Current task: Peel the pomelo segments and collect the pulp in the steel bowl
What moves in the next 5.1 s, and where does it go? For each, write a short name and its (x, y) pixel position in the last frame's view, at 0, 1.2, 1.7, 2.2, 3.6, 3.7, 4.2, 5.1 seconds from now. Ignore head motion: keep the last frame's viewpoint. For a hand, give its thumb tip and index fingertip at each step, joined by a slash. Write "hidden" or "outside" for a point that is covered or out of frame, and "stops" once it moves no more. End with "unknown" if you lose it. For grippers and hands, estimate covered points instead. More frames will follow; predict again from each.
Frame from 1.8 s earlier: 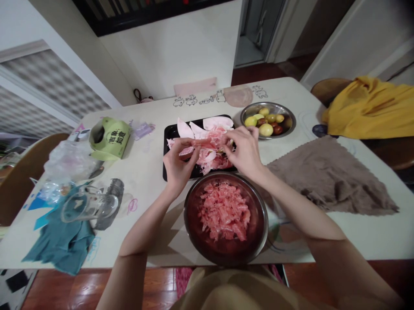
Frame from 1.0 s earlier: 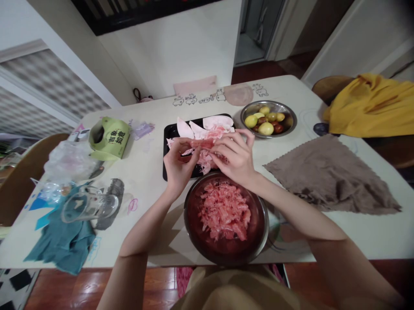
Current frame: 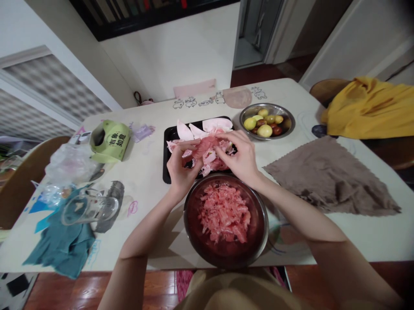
pink pomelo segment: (203, 148) (196, 158) (206, 176) (213, 190) (223, 212) (221, 210) (220, 205) (215, 201)
left hand: (200, 157)/(197, 149) (205, 159)/(202, 149) (209, 176)/(211, 171) (225, 197)/(219, 187) (224, 225)/(228, 225) (222, 224)/(227, 223) (221, 215)/(227, 210) (220, 201)/(221, 199)
right hand: (217, 145)/(215, 139) (208, 154)/(205, 152) (216, 181)/(212, 171) (222, 190)/(222, 187) (244, 225)/(231, 221) (243, 220)/(230, 217) (235, 204)/(235, 200) (227, 197)/(228, 191)

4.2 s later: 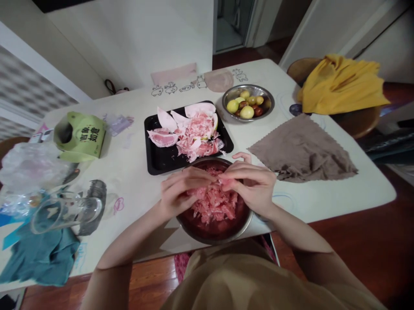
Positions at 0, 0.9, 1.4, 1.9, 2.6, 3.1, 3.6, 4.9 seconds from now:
left hand: (208, 194)/(212, 189) (206, 183)/(207, 180) (204, 183)/(209, 176) (192, 185)/(209, 182) (196, 181)/(210, 178) (196, 182)/(207, 180) (201, 191)/(210, 187) (205, 184)/(204, 180)
right hand: (220, 182)/(219, 178) (213, 178)/(213, 172) (214, 174)/(212, 168) (215, 175)/(213, 171) (214, 177)/(212, 172) (213, 176)/(212, 172) (213, 181)/(212, 175) (217, 176)/(216, 170)

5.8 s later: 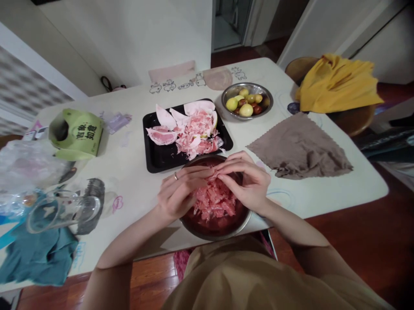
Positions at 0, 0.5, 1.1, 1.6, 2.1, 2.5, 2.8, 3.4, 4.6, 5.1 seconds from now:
pink pomelo segment: (206, 180) (208, 185) (203, 195) (203, 200) (202, 197) (201, 193) (200, 188) (199, 188) (208, 187) (207, 188)
left hand: (200, 187)/(209, 186) (207, 203)/(209, 201) (206, 202)/(210, 197) (206, 209)/(209, 205) (205, 207)/(206, 201) (205, 200)/(208, 189) (209, 191)/(212, 183) (207, 191)/(209, 183) (208, 194)/(215, 187) (207, 191)/(216, 188)
right hand: (219, 175)/(218, 174) (219, 184)/(220, 181) (222, 188)/(224, 190) (222, 191)/(223, 192) (220, 185)/(218, 183) (224, 186)/(226, 185) (220, 185)/(221, 177) (217, 184)/(222, 184) (222, 175)/(222, 184) (223, 177)/(222, 186)

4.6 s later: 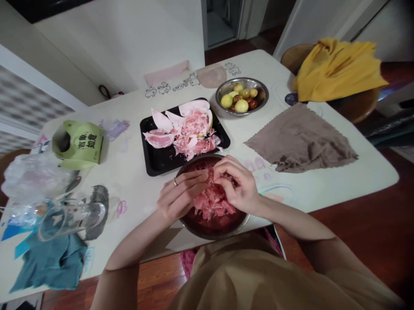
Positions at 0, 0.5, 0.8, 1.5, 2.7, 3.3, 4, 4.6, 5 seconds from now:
pink pomelo segment: (203, 188) (202, 188) (195, 194) (200, 190) (190, 184) (184, 174) (186, 173) (184, 165) (184, 173)
left hand: (204, 195)/(210, 187) (204, 191)/(211, 188) (201, 191)/(207, 185) (202, 193)/(212, 183) (200, 179)/(195, 177) (201, 172)/(195, 167) (205, 173)/(196, 165) (197, 167)/(186, 155) (198, 173)/(177, 148)
right hand: (217, 174)/(217, 183) (218, 176)/(218, 186) (218, 179)/(218, 179) (215, 180)/(211, 182) (217, 173)/(214, 173) (215, 132)/(203, 134) (206, 170)/(200, 164) (202, 178)/(200, 174) (194, 170)/(189, 162)

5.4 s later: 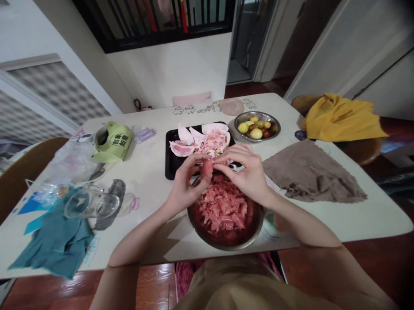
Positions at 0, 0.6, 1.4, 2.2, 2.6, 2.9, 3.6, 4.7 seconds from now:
pink pomelo segment: (206, 169) (210, 159) (201, 162) (200, 166) (203, 168) stops
left hand: (213, 176)/(211, 160) (208, 168)/(204, 150) (210, 169)/(200, 155) (218, 176)/(205, 158) (217, 174)/(205, 153) (214, 170)/(203, 152) (213, 171)/(211, 154) (209, 173)/(208, 146)
right hand: (215, 162)/(215, 166) (213, 165)/(216, 157) (215, 165)/(213, 168) (220, 163)/(212, 166) (218, 154)/(217, 157) (217, 146)/(215, 147) (213, 166)/(204, 166) (209, 170)/(208, 171)

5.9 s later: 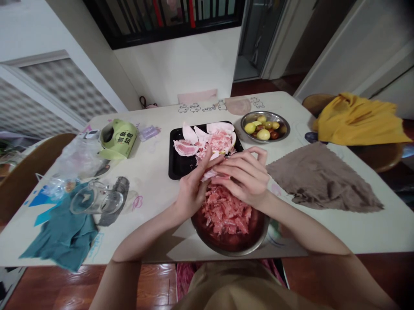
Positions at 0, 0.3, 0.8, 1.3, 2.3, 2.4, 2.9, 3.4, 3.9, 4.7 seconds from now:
pink pomelo segment: (209, 175) (210, 176) (210, 173) (213, 180) (211, 181) (209, 184) (208, 173) (204, 168) (200, 164) (202, 168)
small piece of pale pomelo pith: hidden hidden hidden hidden hidden (221, 173) (223, 162) (225, 148) hidden hidden
left hand: (211, 177)/(212, 150) (211, 179)/(214, 152) (211, 177)/(210, 148) (209, 180)/(216, 157) (211, 181)/(216, 157) (211, 182)/(216, 159) (216, 176)/(212, 150) (213, 170)/(205, 144) (208, 166)/(202, 142) (212, 170)/(207, 146)
right hand: (214, 174)/(215, 172) (220, 175)/(216, 178) (218, 173)/(213, 171) (218, 179)/(213, 177) (218, 177)/(214, 176) (223, 171)/(219, 171) (230, 159)/(222, 158) (225, 144)/(224, 145) (219, 154)/(217, 149) (217, 166)/(212, 164)

